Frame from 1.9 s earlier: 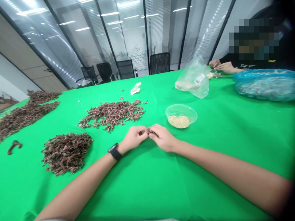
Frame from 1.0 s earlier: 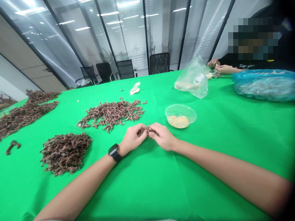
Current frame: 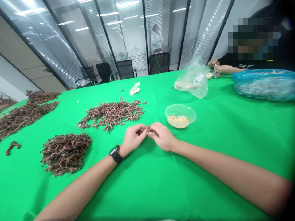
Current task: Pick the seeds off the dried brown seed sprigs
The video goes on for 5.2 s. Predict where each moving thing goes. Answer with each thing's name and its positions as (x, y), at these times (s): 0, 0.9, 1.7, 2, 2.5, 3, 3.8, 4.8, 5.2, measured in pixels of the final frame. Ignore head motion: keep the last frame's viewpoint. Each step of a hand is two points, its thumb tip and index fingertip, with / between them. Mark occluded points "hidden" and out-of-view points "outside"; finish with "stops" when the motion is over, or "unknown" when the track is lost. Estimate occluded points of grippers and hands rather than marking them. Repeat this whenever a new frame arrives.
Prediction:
right hand: (148, 133)/(151, 136) (147, 133)/(147, 134) (152, 129)/(150, 131) (153, 129)/(151, 132) (150, 133)/(151, 138) (151, 130)/(150, 133) (152, 132)/(151, 135) (149, 135)/(151, 139) (153, 130)/(151, 131)

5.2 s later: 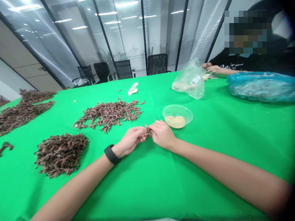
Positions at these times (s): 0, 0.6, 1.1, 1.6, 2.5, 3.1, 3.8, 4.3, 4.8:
dried brown seed sprig: (148, 130) (148, 131) (150, 133) (149, 130) (149, 130) (149, 130) (126, 154) (25, 181) (36, 178)
left hand: (149, 131)/(146, 134) (148, 133)/(146, 136) (147, 135)/(147, 135) (149, 131)/(147, 134) (150, 132)/(147, 134) (148, 130)/(149, 126) (127, 155)/(130, 156) (18, 186)/(16, 187) (39, 180)/(38, 180)
right hand: (151, 130)/(148, 132) (151, 132)/(150, 134) (148, 137)/(150, 141) (152, 131)/(150, 133) (153, 132)/(151, 135) (151, 132)/(150, 135) (147, 135)/(143, 130) stops

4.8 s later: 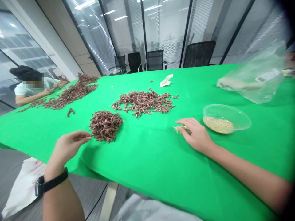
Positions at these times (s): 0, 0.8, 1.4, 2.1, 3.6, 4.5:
left hand: (92, 138)/(90, 138) (97, 138)/(94, 137) (98, 137)/(91, 138) (97, 139)/(92, 140) (96, 137)/(95, 137) (97, 136)/(97, 132)

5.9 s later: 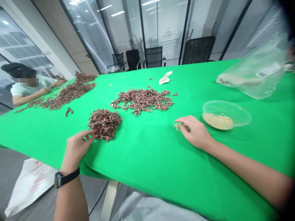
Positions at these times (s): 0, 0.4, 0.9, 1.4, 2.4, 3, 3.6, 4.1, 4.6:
dried brown seed sprig: hidden hidden hidden hidden hidden (167, 105) (168, 114) (166, 114) (177, 118)
left hand: (96, 135)/(95, 132) (97, 135)/(96, 133) (97, 135)/(96, 133) (92, 135)/(92, 135) (130, 99)/(129, 100) (166, 108)/(166, 109) (170, 109)/(170, 110) (175, 112)/(168, 113) (179, 118)/(176, 118)
right hand: (181, 126)/(175, 123) (181, 125)/(175, 123) (180, 125)/(175, 123) (181, 125)/(175, 123) (180, 125)/(174, 123) (179, 127)/(179, 125) (180, 124)/(180, 126) (183, 120)/(182, 122) (185, 118)/(183, 119)

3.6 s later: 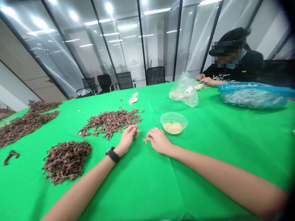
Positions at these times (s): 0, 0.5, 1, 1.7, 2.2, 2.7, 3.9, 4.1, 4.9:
dried brown seed sprig: (136, 132) (134, 132) (143, 134) (145, 133) stops
left hand: (137, 127)/(138, 127) (140, 129)/(136, 131) (144, 133)/(143, 134) (145, 133)/(140, 134) (145, 134)/(146, 137) (146, 135)/(145, 139) (147, 138)/(146, 140) stops
right hand: (148, 138)/(148, 140) (149, 134)/(149, 136) (148, 133)/(148, 134) (152, 127)/(152, 128) (149, 131)/(149, 131) (148, 132)/(148, 133) (148, 134)/(148, 135) (148, 134)/(149, 135) (149, 134)/(146, 132)

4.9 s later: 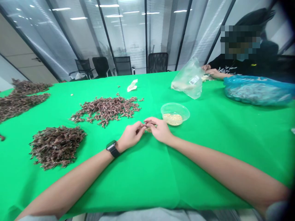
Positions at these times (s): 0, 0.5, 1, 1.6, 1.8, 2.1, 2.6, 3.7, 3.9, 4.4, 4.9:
dried brown seed sprig: (145, 125) (145, 125) (145, 124) (145, 124) (145, 125) (145, 124) (144, 124) (145, 124) (144, 124) (137, 122) (136, 121)
left hand: (145, 129)/(144, 131) (145, 128)/(143, 130) (145, 128)/(143, 129) (144, 128)/(143, 130) (145, 128)/(143, 131) (144, 128)/(143, 130) (145, 128)/(143, 130) (147, 129)/(147, 124) (148, 130)/(147, 124) (140, 123)/(140, 121) (140, 121)/(139, 119)
right hand: (148, 124)/(144, 122) (148, 124)/(147, 123) (145, 123)/(147, 125) (147, 123)/(147, 124) (146, 125)/(146, 125) (146, 124)/(147, 127) (146, 123)/(147, 127) (148, 122)/(146, 121) (148, 122)/(145, 121) (147, 128)/(148, 127) (150, 127)/(149, 129)

